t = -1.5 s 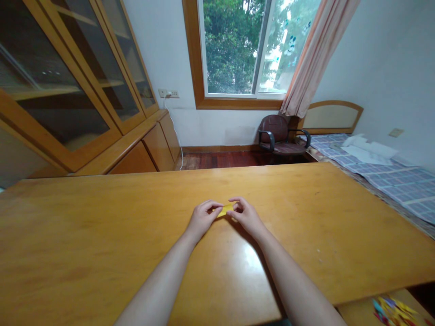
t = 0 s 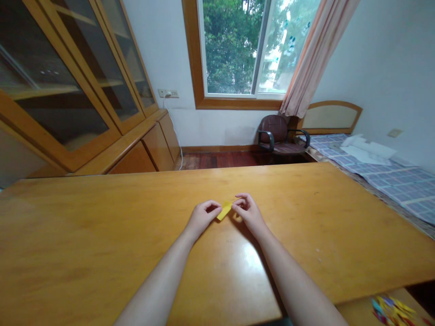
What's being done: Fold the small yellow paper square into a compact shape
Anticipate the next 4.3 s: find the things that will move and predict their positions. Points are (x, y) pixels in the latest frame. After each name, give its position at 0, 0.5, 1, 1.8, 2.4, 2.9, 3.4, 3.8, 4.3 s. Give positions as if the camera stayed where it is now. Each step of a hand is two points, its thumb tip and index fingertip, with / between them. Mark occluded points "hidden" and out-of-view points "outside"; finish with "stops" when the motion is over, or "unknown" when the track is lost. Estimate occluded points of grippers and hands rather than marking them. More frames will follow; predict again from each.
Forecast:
right hand: (233, 206)/(237, 198) (228, 210)/(228, 212) (230, 208)/(229, 212) (229, 209)/(229, 213) (229, 208)/(228, 212) (229, 209)/(229, 212) (229, 208)/(229, 213) (229, 209)/(228, 212) (230, 208)/(227, 209)

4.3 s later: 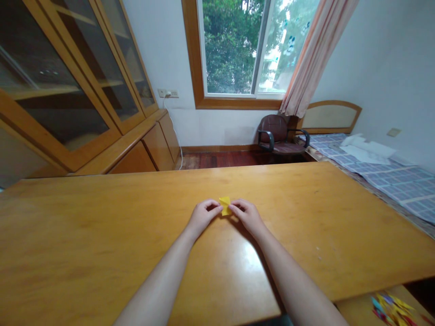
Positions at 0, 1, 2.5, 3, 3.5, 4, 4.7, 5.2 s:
small yellow folded paper: (225, 206) (227, 210) (228, 208) (228, 208) (225, 210) (225, 216) (227, 210) (225, 215)

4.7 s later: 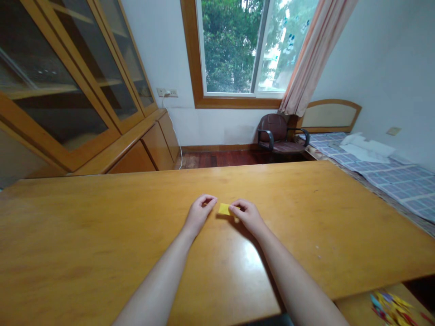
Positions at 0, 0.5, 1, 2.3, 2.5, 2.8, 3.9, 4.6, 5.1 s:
left hand: (217, 201)/(217, 203) (223, 209)/(223, 213) (217, 203)/(216, 207) (213, 200)/(212, 203) (213, 199)/(213, 201) (222, 208)/(221, 198) (219, 203)/(216, 198) (219, 203)/(218, 202) (224, 210)/(223, 212)

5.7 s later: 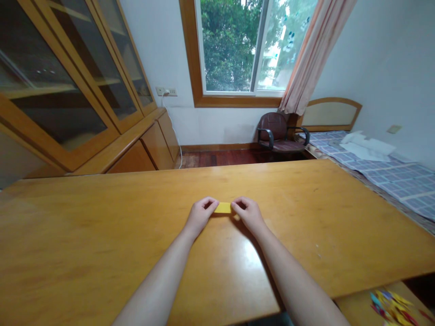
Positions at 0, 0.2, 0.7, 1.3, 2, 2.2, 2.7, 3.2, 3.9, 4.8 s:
left hand: (218, 203)/(217, 207) (215, 200)/(215, 205) (216, 201)/(216, 205) (224, 211)/(225, 200) (224, 211)/(222, 201) (222, 209)/(220, 200) (223, 209)/(221, 201) (223, 209)/(221, 200) (221, 208)/(221, 199) (217, 201)/(219, 202)

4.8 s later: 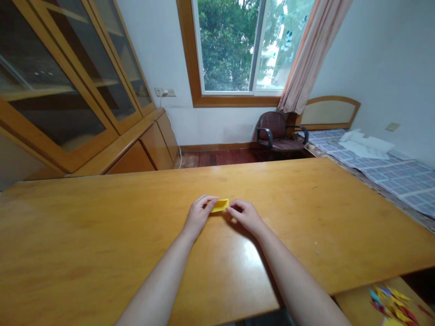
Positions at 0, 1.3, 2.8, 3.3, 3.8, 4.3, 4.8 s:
left hand: (216, 200)/(219, 201) (222, 209)/(222, 208) (214, 204)/(216, 191) (216, 208)/(223, 200) (218, 208)/(222, 202) (218, 209)/(221, 204) (221, 209)/(218, 209)
right hand: (228, 209)/(227, 212) (230, 207)/(229, 200) (234, 207)/(227, 204) (237, 207)/(228, 201) (236, 208)/(226, 202) (232, 208)/(226, 204) (228, 209)/(225, 208)

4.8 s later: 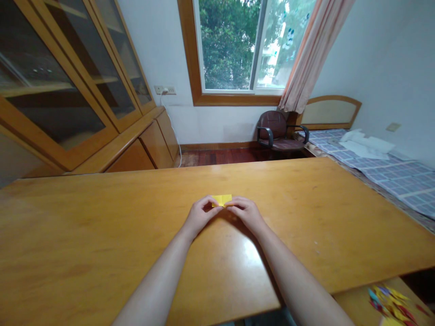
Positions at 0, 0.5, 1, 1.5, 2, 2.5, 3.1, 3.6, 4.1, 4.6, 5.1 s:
small yellow folded paper: (222, 200) (223, 202) (223, 205) (223, 206) stops
left hand: (221, 208)/(218, 208) (220, 207)/(218, 206) (220, 208)/(221, 202) (221, 208)/(220, 199) (221, 209)/(221, 201) (222, 210)/(222, 202) (221, 206)/(219, 201) (220, 206)/(220, 202) (221, 206)/(220, 203) (221, 206)/(221, 203) (222, 208)/(223, 205)
right hand: (228, 208)/(225, 207) (229, 204)/(228, 208) (229, 205)/(233, 202) (228, 206)/(229, 198) (228, 207)/(228, 203) stops

